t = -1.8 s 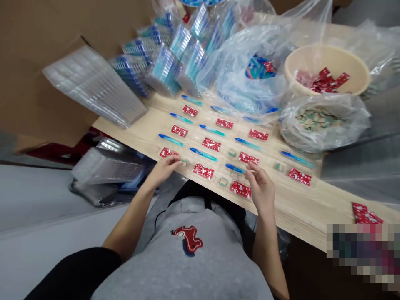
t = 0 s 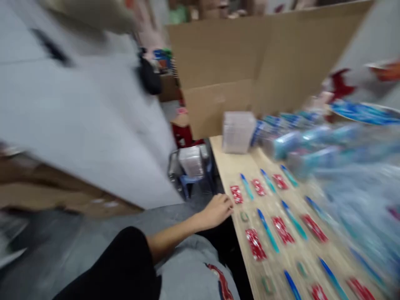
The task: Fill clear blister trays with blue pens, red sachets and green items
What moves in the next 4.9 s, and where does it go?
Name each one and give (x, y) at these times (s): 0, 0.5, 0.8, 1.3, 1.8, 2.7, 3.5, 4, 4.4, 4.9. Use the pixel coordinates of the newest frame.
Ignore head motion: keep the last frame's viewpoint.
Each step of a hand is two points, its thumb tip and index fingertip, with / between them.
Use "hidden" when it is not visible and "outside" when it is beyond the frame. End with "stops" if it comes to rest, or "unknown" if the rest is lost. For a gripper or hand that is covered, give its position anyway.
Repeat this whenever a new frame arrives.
left hand: (232, 213)/(232, 210) (212, 214)/(212, 211) (242, 231)/(245, 230) outside unknown

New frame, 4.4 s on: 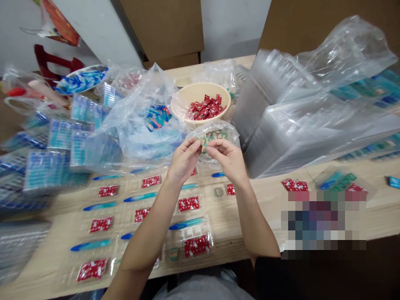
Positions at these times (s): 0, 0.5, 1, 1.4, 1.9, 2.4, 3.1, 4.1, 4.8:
stack of small green packets: (204, 147) (204, 146) (203, 144) (200, 147) (197, 152) (200, 177) (166, 228) (169, 172) (165, 176)
left hand: (201, 142)/(199, 144) (198, 146)/(195, 144) (201, 148)/(200, 140) (200, 154)/(202, 140) (203, 155)/(200, 140) (205, 191)/(199, 162) (163, 232)/(166, 229) (130, 240)/(140, 233) (135, 243)/(144, 235)
right hand: (205, 148)/(208, 146) (210, 143)/(210, 141) (204, 150)/(205, 140) (203, 153)/(202, 144) (204, 158)/(199, 154) (205, 180)/(206, 180) (165, 230)/(169, 225) (169, 173)/(171, 175) (166, 177)/(164, 176)

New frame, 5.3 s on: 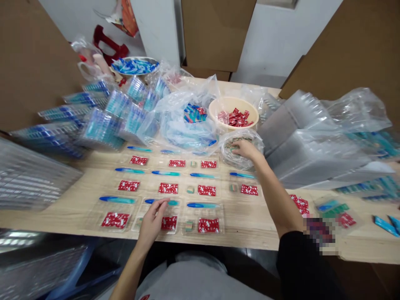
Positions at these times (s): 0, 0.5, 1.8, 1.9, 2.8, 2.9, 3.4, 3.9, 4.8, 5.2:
stack of small green packets: hidden (235, 147) (240, 142) (241, 143) (242, 140) (241, 139) (241, 139) (243, 141) (245, 139) (252, 141)
left hand: (167, 202)/(169, 201) (171, 201)/(172, 200) (240, 142)/(243, 139) (242, 142)/(244, 139) (241, 139)/(241, 137) (239, 138)/(240, 136) (241, 138)/(240, 135) (244, 142)/(241, 141) (243, 145)/(244, 135) (249, 151)/(250, 134)
right hand: (236, 150)/(231, 146) (235, 155)/(231, 153) (241, 142)/(239, 142) (242, 142)/(239, 141) (244, 139)/(240, 138) (245, 138)/(242, 137) (245, 139)/(241, 137) (249, 139)/(244, 136) (246, 143)/(243, 132) (252, 143)/(248, 134)

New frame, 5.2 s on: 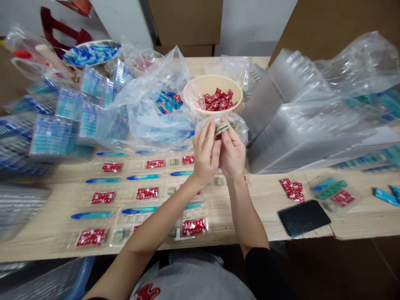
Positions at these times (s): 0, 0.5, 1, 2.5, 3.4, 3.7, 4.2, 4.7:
stack of small green packets: (221, 127) (223, 130) (222, 132) (144, 206) (129, 221) (115, 225) (116, 230) (114, 239)
left hand: (218, 142)/(218, 119) (218, 136)/(222, 126) (218, 139)/(220, 131) (134, 214)/(144, 201) (118, 227)/(127, 214) (97, 230)/(118, 215) (105, 240)/(116, 228) (107, 251)/(116, 240)
right hand: (221, 131)/(217, 119) (225, 134)/(220, 121) (226, 135)/(224, 126) (147, 211)/(150, 209) (134, 225)/(132, 219) (123, 232)/(125, 234) (118, 239)/(111, 251) (121, 247)/(113, 259)

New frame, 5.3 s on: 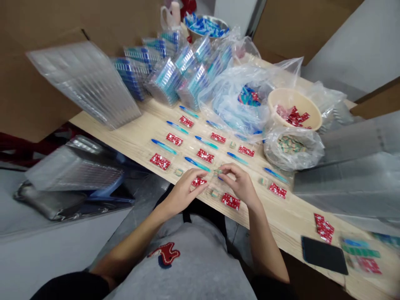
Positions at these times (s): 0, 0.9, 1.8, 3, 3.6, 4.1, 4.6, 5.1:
stack of small green packets: (217, 172) (192, 147) (191, 151) stops
stack of small green packets: hidden hidden hidden hidden hidden (301, 149) (322, 153) (314, 150)
left hand: (205, 183)/(208, 177) (175, 174)/(179, 173) (133, 172)/(146, 174) (286, 157)/(289, 159) (289, 157)/(292, 156) (291, 154)/(292, 156) (324, 154)/(314, 153) (311, 145)/(308, 145)
right hand: (219, 173)/(218, 170) (191, 146)/(190, 148) (155, 153)/(154, 145) (260, 217)/(266, 211) (263, 220)/(265, 215) (265, 222)/(266, 214) (323, 163)/(325, 155) (326, 153)/(320, 153)

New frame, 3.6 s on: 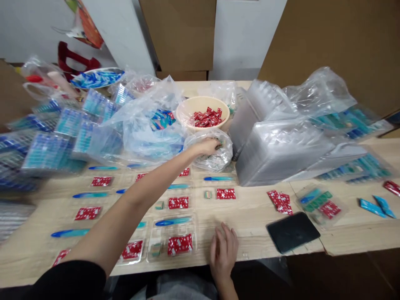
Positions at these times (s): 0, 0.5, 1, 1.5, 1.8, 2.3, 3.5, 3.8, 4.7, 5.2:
stack of small green packets: hidden (216, 143) (211, 146) (210, 145) (209, 143) (209, 142) (206, 138) stops
left hand: (215, 153)/(219, 150) (211, 152)/(214, 152) (210, 148)/(209, 148) (205, 142)/(205, 142) (203, 140)/(204, 138) (205, 144)/(206, 144) (203, 138)/(200, 136) (203, 137)/(201, 136) (206, 135)/(204, 136) (207, 138)/(209, 134)
right hand: (217, 238)/(215, 231) (217, 239)/(214, 231) (216, 156)/(217, 146) (214, 145)/(217, 144) (215, 142)/(217, 142) (212, 142)/(214, 142) (210, 140)/(211, 136) (208, 139)/(210, 136) (211, 135)/(209, 134) (207, 142)/(208, 135)

